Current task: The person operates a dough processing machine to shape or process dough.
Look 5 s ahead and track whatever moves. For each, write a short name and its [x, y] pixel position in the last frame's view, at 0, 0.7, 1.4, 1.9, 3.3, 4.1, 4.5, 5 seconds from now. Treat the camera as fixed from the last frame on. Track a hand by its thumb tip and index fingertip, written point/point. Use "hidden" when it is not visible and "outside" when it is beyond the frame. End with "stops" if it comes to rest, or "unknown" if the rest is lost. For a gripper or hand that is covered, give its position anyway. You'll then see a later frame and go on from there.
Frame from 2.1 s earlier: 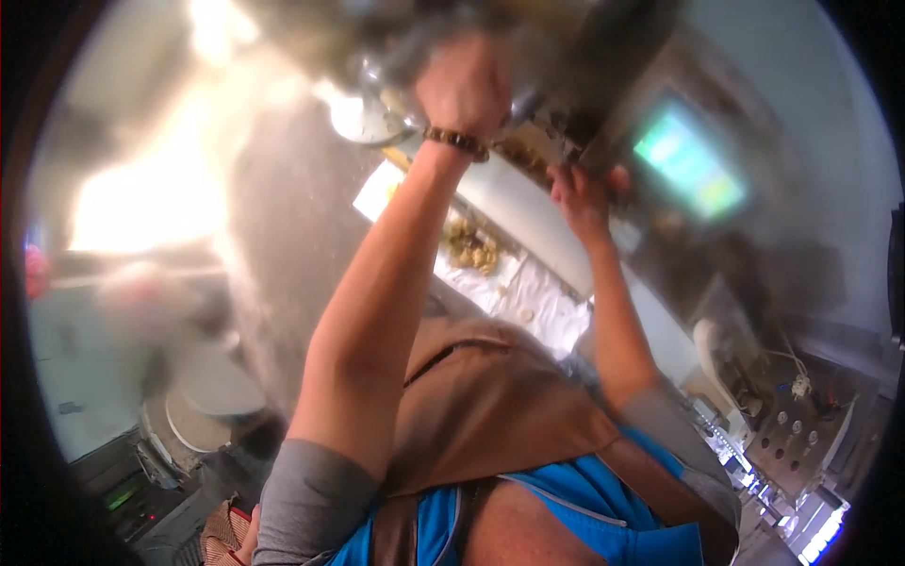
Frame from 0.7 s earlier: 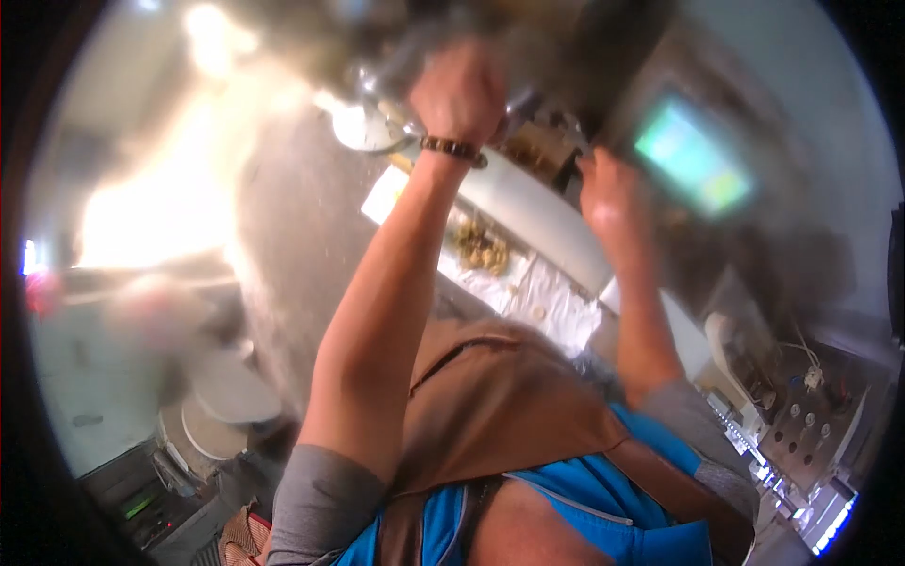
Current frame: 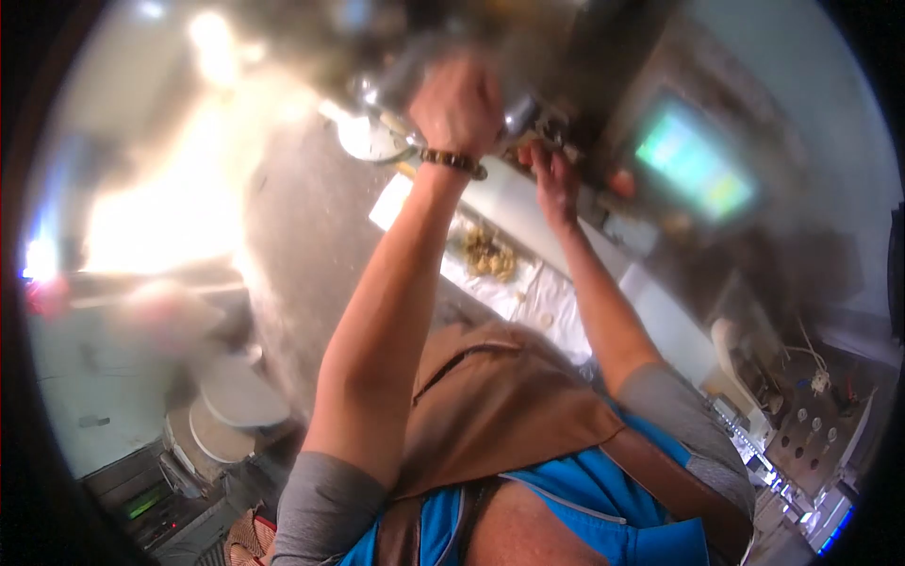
right hand: [536, 148]/[528, 150] [551, 171]/[561, 170] [560, 141]/[546, 147] [553, 134]/[544, 138] [545, 191]/[545, 183] [545, 158]/[535, 168] [569, 169]/[581, 175] [574, 176]/[574, 181]

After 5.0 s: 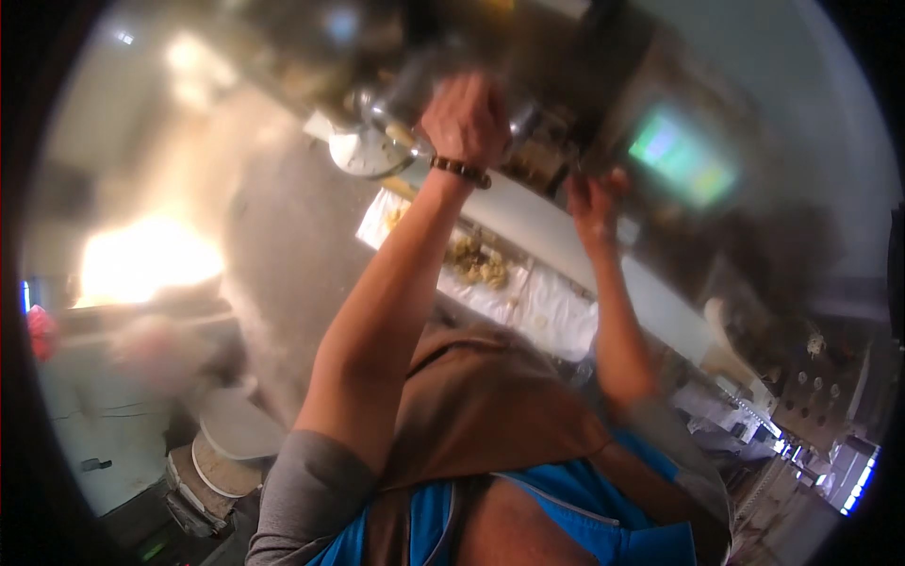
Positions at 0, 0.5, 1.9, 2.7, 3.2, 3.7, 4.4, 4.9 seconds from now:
small stained beige rag: hidden hidden [408, 171] [422, 185] [429, 184] [427, 184] [423, 189] [416, 189]
left hand: [493, 88]/[488, 90] [498, 89]/[489, 87] [406, 146]/[355, 138] [402, 131]/[376, 127] [400, 127]/[396, 129] stops
right hand: [574, 177]/[573, 182] [552, 140]/[551, 139] [375, 62]/[386, 50] [391, 56]/[399, 48] [390, 54]/[398, 47] [368, 52]/[377, 48] [363, 36]/[366, 22] [378, 29]/[381, 15]

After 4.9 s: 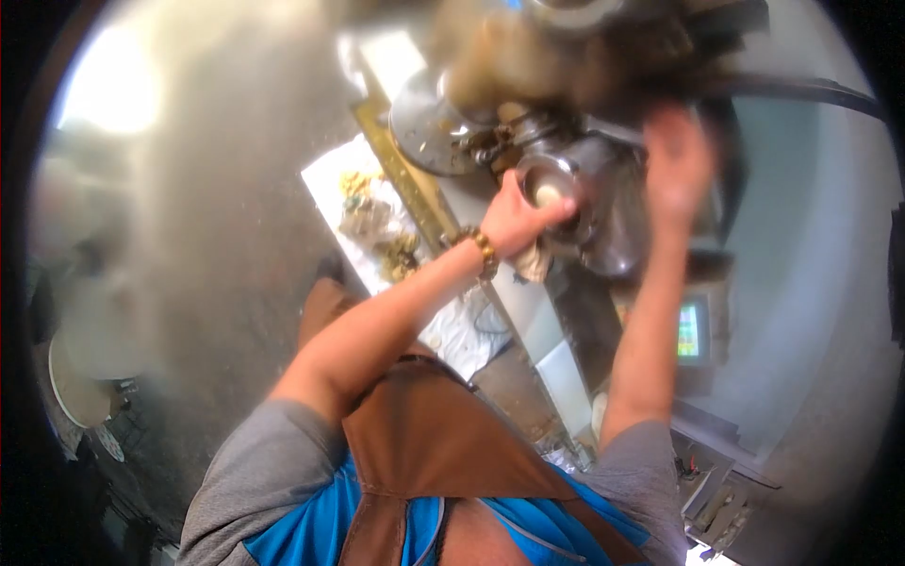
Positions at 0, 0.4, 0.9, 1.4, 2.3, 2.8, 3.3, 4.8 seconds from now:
right hand: [650, 128]/[661, 119] [646, 130]/[655, 124] [641, 103]/[648, 94] [674, 68]/[656, 66] [691, 57]/[664, 73] [713, 95]/[677, 108] [650, 105]/[655, 101] [658, 126]/[659, 130]

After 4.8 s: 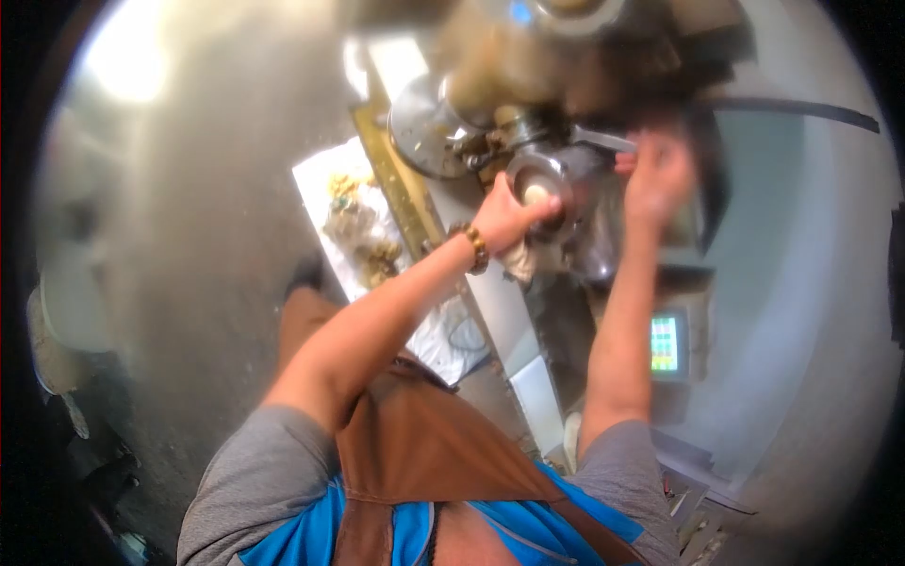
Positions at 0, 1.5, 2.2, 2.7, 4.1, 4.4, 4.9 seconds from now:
right hand: [644, 130]/[645, 136] [633, 148]/[637, 153] [632, 78]/[645, 84] [645, 123]/[647, 132] [630, 148]/[631, 154] [636, 138]/[638, 144] [640, 134]/[640, 140]

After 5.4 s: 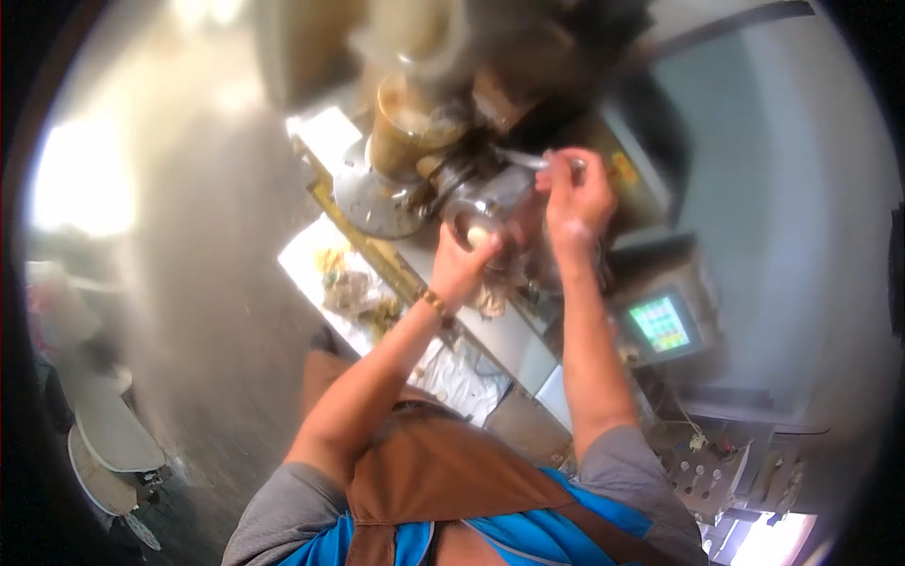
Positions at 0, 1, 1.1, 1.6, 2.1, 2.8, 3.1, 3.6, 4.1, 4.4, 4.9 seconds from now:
steel open-ended wrench: [537, 161] [540, 163] [533, 164] [541, 167] [540, 164] [537, 163] [535, 167] [530, 142] [531, 154] [532, 162] [532, 174]
right hand: [554, 153]/[560, 160] [553, 149]/[560, 156] [549, 154]/[556, 160] [561, 159]/[566, 165] [557, 160]/[563, 161] [558, 155]/[563, 159] [556, 164]/[562, 169] [539, 113]/[544, 109] [525, 98]/[536, 92] [565, 112]/[573, 117] [552, 167]/[559, 175]

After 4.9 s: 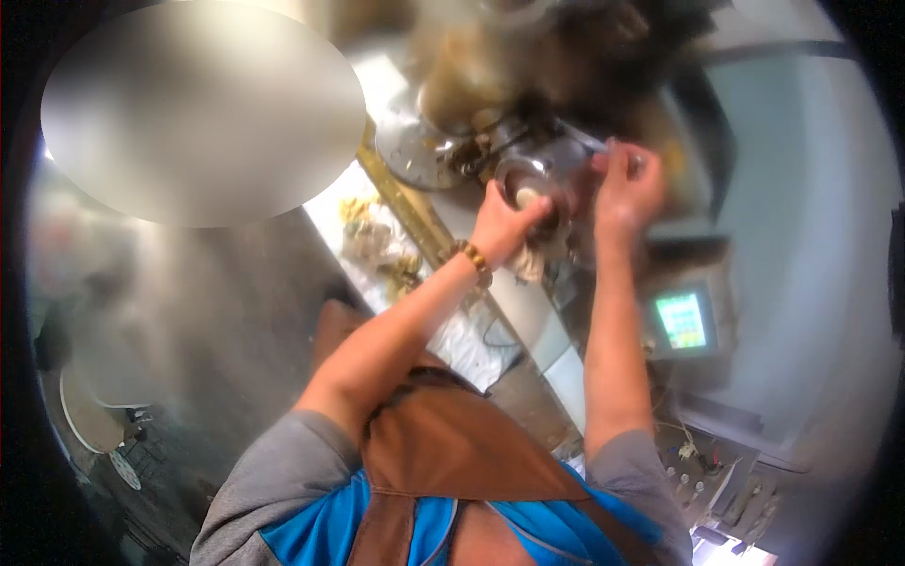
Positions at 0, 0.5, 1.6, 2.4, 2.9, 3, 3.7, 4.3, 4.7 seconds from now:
steel open-ended wrench: [594, 144] [594, 139] [632, 305] [619, 343] [611, 366] [611, 367] [605, 354] [646, 315] hidden
small stained beige rag: [526, 263] [528, 265] [532, 266] [521, 279] [522, 299] [514, 314] [421, 399] [360, 416] [331, 437]
left hand: [549, 202]/[513, 181] [548, 202]/[514, 183] [553, 200]/[526, 185] [552, 223]/[524, 203] [551, 243]/[525, 229] [542, 262]/[514, 245] [423, 356]/[422, 356] [347, 377]/[344, 374] [313, 404]/[311, 403]
right hand: [615, 140]/[619, 150] [611, 135]/[623, 155] [665, 313]/[653, 319] [633, 356]/[621, 360] [617, 390]/[608, 382] [619, 387]/[609, 379] [602, 376]/[599, 373] [653, 337]/[653, 332] [636, 345]/[635, 341]

